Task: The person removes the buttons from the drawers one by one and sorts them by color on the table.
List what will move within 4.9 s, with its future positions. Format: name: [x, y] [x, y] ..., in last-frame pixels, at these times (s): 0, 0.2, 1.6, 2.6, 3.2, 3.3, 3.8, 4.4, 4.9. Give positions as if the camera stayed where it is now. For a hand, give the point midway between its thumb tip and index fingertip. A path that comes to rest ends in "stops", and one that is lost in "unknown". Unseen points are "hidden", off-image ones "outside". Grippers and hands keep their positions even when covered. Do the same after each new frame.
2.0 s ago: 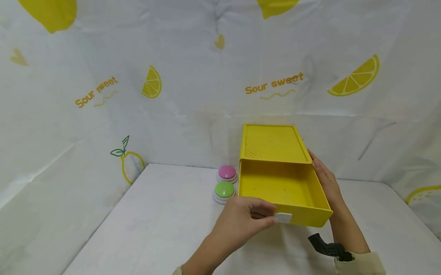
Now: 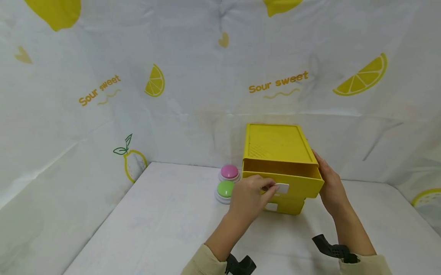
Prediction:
yellow drawer with white handle: [283, 180] [283, 176] [279, 171] stops
yellow drawer with white handle: [285, 199] [285, 199] [276, 189] [277, 194] [278, 201] [278, 202] [278, 205] stops
left hand: [282, 187] [282, 181] [276, 194] [277, 198] [278, 209] [278, 212] [279, 217] [278, 221] [276, 220]
right hand: [322, 156] [323, 156] [309, 159] [313, 160] [316, 163] [317, 164] stops

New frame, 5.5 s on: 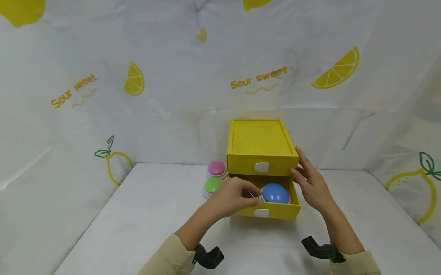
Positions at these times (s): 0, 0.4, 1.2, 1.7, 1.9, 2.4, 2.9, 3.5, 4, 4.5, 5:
blue button with white base: [275, 195] [275, 195] [275, 195] [275, 195] [285, 205] [286, 205] [283, 205] [282, 203] [279, 200] [247, 181] [212, 180]
left hand: [266, 201] [269, 206] [275, 206] [281, 196] [284, 197] [286, 201] [289, 203] [292, 203] [288, 197] [254, 173] [216, 171]

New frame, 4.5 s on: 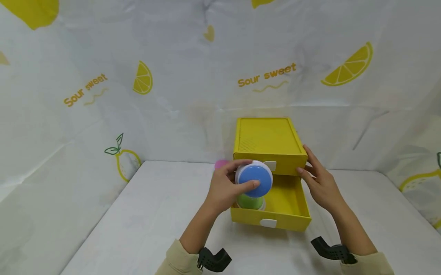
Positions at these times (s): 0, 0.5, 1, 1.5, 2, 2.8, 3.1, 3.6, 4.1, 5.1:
blue button with white base: [254, 180] [219, 179] [201, 191] [210, 206] [212, 209] [217, 208] [219, 207] [221, 211] stops
left hand: [261, 172] [222, 170] [205, 184] [214, 197] [216, 202] [225, 208] [226, 207] [234, 184] [262, 193] [270, 198]

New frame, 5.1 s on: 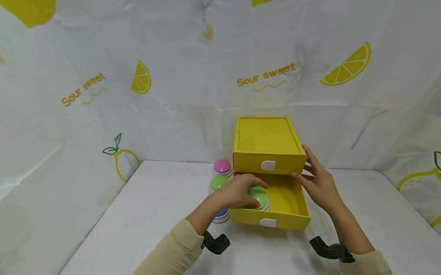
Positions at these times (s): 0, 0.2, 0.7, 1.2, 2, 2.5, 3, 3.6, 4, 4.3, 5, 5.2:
green button with white base: [255, 199] [255, 199] [261, 201] [261, 201] [263, 201] [264, 200] [263, 198] [246, 180] [220, 174] [213, 172] [193, 173] [194, 176]
left hand: [269, 197] [268, 198] [274, 200] [269, 200] [274, 198] [277, 199] [275, 198] [252, 174] [223, 168] [215, 166] [195, 167] [197, 170]

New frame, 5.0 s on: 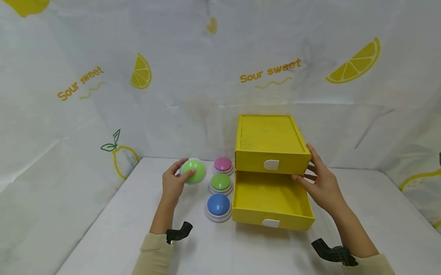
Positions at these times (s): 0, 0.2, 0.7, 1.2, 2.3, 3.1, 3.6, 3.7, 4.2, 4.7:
green button with white base: [194, 171] [195, 174] [198, 180] stops
left hand: [196, 165] [197, 168] [200, 173] [199, 174] [204, 174] [237, 177] [253, 212] [258, 218] [273, 224] [278, 224]

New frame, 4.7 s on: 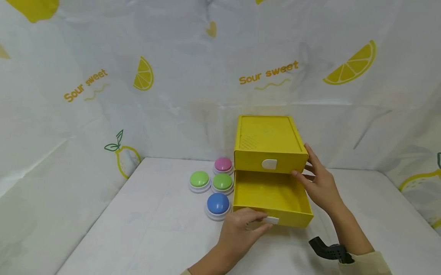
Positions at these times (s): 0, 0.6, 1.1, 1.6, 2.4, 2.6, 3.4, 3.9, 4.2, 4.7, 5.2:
yellow drawer with white handle: [271, 201] [269, 193] [269, 187] [268, 183] stops
yellow drawer with white handle: hidden hidden [267, 197] [267, 197] [267, 197] [264, 195] [264, 194] [264, 197] [265, 200] [266, 205] [267, 209]
left hand: [275, 222] [272, 203] [272, 193] [271, 185] [265, 189] [265, 196] [267, 199] [267, 203] [267, 208] [268, 217] [268, 224]

